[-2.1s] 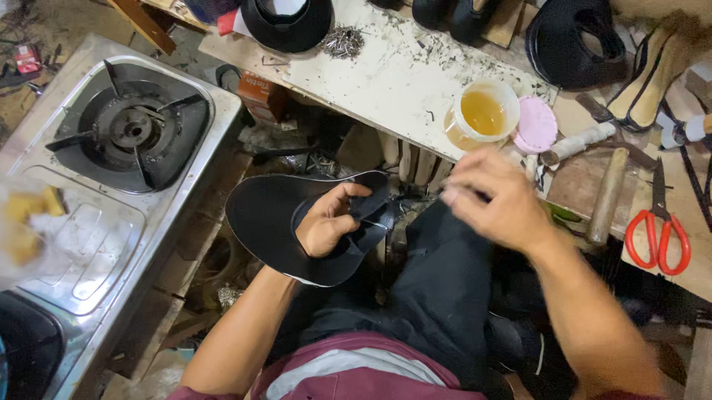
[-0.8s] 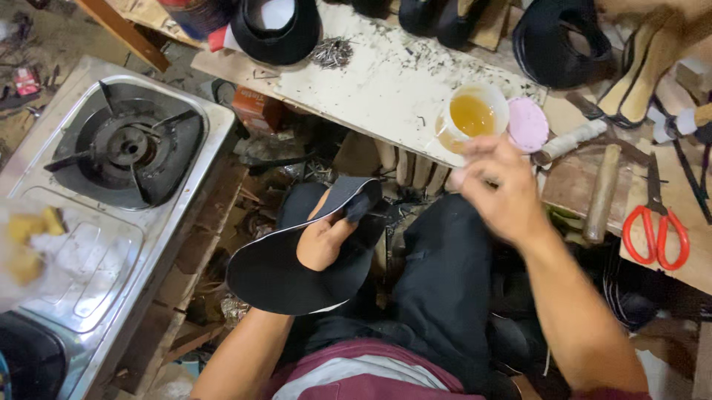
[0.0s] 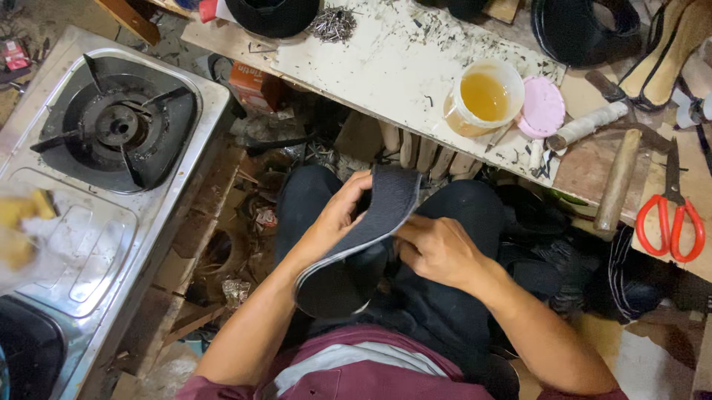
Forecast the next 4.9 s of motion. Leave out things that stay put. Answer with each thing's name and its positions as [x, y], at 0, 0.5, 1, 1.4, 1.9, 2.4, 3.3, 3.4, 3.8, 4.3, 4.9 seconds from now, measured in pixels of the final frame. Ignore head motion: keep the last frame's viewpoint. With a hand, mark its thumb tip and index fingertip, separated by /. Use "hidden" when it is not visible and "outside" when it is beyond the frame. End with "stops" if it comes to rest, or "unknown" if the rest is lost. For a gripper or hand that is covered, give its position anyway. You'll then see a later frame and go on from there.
black leather shoe upper: [358, 242] [338, 241] [337, 240] [346, 245] [335, 235] [372, 255] [404, 257] [409, 262] [299, 270] [306, 268] [364, 265]
left hand: [378, 213]/[386, 180] [368, 210]/[368, 170] [372, 198]/[372, 163] [383, 212]/[381, 168] [366, 203]/[355, 150] [383, 212]/[364, 176] [373, 217]/[356, 196] [366, 223]/[357, 188] [363, 220]/[362, 217] [367, 199]/[372, 200] [388, 204]/[402, 209]
right hand: [405, 252]/[393, 240] [466, 134]/[490, 96] [414, 224]/[409, 197] [416, 238]/[393, 218] [423, 225]/[413, 209] [382, 225]/[389, 184] [399, 218]/[419, 164] [399, 222]/[412, 163] [459, 118]/[486, 87] [423, 225]/[421, 198] [426, 216]/[414, 204]

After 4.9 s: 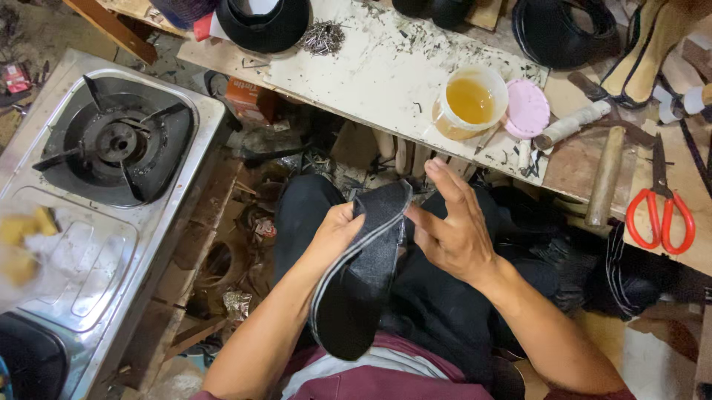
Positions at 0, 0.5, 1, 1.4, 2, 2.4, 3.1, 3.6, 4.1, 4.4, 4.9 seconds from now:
black leather shoe upper: [360, 269] [364, 263] [298, 273] [305, 278] [336, 284] [350, 280] [353, 272] [317, 233] [345, 243] [361, 253] [349, 246]
left hand: [382, 209]/[396, 213] [371, 202]/[383, 204] [340, 206]/[345, 201] [341, 201]/[347, 196] [372, 198]/[378, 199] [371, 191]/[376, 190] [360, 180]/[363, 186] [318, 184]/[309, 182] [351, 186]/[349, 180] [359, 196]/[362, 199] [348, 180]/[349, 176]
right hand: [420, 218]/[406, 207] [408, 235]/[402, 230] [465, 143]/[473, 120] [443, 160]/[452, 154] [412, 221]/[391, 204] [411, 226]/[394, 204] [408, 230]/[390, 224] [446, 140]/[469, 104] [405, 230]/[393, 202] [416, 210]/[389, 195] [410, 227]/[395, 218]

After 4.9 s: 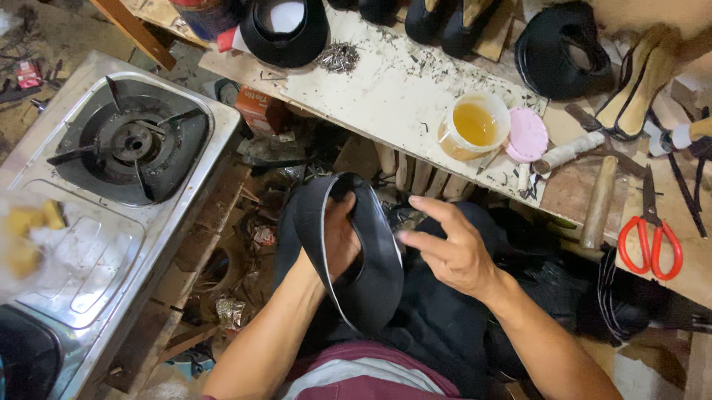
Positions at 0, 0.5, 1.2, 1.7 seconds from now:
black leather shoe upper: [352, 256] [336, 237] [355, 249] [338, 241]
left hand: [354, 192]/[355, 188] [361, 226]/[354, 239] [369, 231]/[380, 232] [358, 202]/[370, 207]
right hand: [413, 240]/[400, 230] [461, 157]/[474, 138] [421, 247]/[400, 230] [406, 258]/[403, 229]

